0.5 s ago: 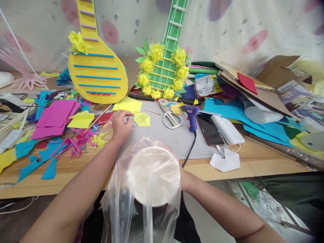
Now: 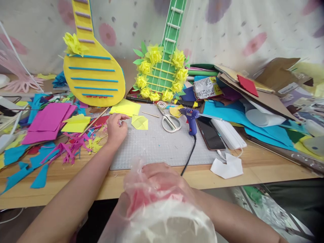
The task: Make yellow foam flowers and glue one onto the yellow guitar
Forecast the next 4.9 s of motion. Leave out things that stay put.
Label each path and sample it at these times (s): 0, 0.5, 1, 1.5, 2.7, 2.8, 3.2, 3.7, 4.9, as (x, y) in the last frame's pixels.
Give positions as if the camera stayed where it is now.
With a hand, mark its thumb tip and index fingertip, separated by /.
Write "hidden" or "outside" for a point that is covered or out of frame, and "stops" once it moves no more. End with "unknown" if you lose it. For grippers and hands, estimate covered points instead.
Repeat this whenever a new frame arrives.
red paper cup in clear plastic bag: (152, 199) (159, 207) (157, 204) (157, 204) (150, 190) (150, 191) (149, 195) (151, 198) hidden
left hand: (123, 123)/(129, 119) (131, 129)/(140, 127) (132, 122)/(135, 118) (123, 119)/(127, 114) (140, 126)/(141, 121) (140, 127)/(141, 122) (139, 126)/(141, 120) (141, 127)/(141, 121) (137, 126)/(140, 120)

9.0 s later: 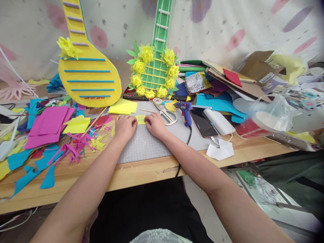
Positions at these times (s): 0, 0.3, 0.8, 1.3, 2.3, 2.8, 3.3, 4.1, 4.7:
left hand: (136, 122)/(137, 123) (137, 122)/(137, 123) (137, 122)/(137, 123) (137, 122)/(138, 123) (132, 123)/(136, 120) (143, 117)/(145, 115) (138, 121)/(142, 118) unknown
right hand: (147, 121)/(144, 122) (145, 122)/(144, 122) (145, 121)/(144, 120) (145, 120)/(145, 121) (149, 121)/(146, 120) (156, 120)/(153, 115) (156, 120)/(154, 115) (148, 122)/(147, 117) (148, 121)/(143, 120)

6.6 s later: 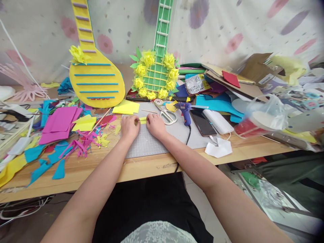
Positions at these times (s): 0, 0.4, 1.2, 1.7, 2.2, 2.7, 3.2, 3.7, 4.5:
white-handled scissors: (167, 115) (167, 115) (167, 115) (163, 113) (159, 111) (109, 124) (100, 129) stops
left hand: (138, 122)/(140, 120) (142, 122)/(141, 122) (137, 123)/(141, 122) (135, 121)/(135, 120) (130, 116)/(129, 114) (107, 115)/(109, 113) (97, 119)/(95, 117) (141, 116)/(140, 114) (142, 122)/(142, 118)
right hand: (148, 120)/(147, 120) (146, 121)/(147, 120) (152, 121)/(148, 119) (171, 119)/(169, 114) (161, 116)/(162, 113) (127, 121)/(131, 120) (156, 116)/(153, 116) (149, 117)/(150, 116) (150, 119)/(149, 118)

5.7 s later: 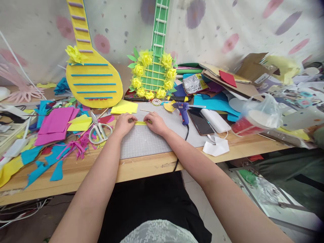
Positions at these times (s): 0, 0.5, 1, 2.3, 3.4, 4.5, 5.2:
small folded yellow foam piece: (141, 123) (141, 123) (143, 120) (149, 116) (144, 112) stops
left hand: (135, 122)/(137, 121) (137, 122)/(138, 121) (140, 121)/(139, 119) (150, 118)/(148, 119) (147, 114)/(145, 117) stops
right hand: (148, 122)/(144, 123) (145, 123)/(144, 124) (147, 121)/(146, 117) (150, 113)/(154, 108) (148, 108)/(154, 106) (146, 109)/(154, 106) (151, 106)/(154, 104)

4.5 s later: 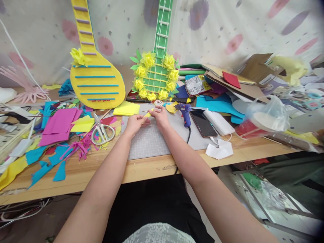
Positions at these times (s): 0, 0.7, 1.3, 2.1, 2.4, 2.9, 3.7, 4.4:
left hand: (150, 117)/(149, 119) (150, 117)/(149, 119) (149, 115)/(148, 117) (147, 116)/(147, 120) (146, 117)/(146, 123) (147, 117)/(146, 122) (148, 114)/(148, 117) (141, 110)/(142, 122)

